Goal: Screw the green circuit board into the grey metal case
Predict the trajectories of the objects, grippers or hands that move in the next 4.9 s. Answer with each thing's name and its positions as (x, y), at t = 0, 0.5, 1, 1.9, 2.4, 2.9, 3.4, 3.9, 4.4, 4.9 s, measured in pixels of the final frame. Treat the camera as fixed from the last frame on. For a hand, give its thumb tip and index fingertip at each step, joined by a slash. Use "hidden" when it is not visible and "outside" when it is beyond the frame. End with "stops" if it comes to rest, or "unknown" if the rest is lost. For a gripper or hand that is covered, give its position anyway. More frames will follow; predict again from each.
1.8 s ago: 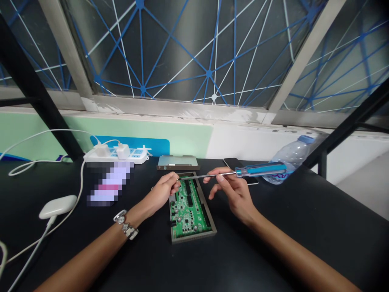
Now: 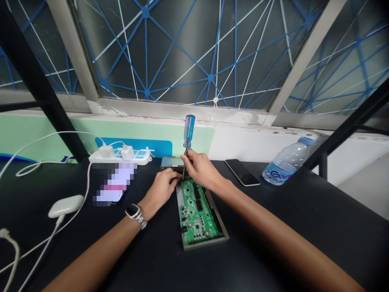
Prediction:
left hand: (178, 178)/(185, 178) (184, 178)/(187, 174) (187, 172)/(187, 172) (187, 172)/(189, 171) (186, 172)/(187, 172) (189, 173)/(188, 168) (187, 172)/(189, 171) (189, 172)/(187, 170) (187, 171)/(190, 172) (189, 173)/(186, 171)
right hand: (184, 157)/(185, 162) (181, 157)/(185, 163) (180, 159)/(186, 166) (182, 160)/(179, 161) (179, 161)/(180, 159) (181, 160)/(180, 161) (180, 160)/(179, 155) (181, 159)/(183, 161) (183, 159)/(179, 156) (182, 156)/(186, 158)

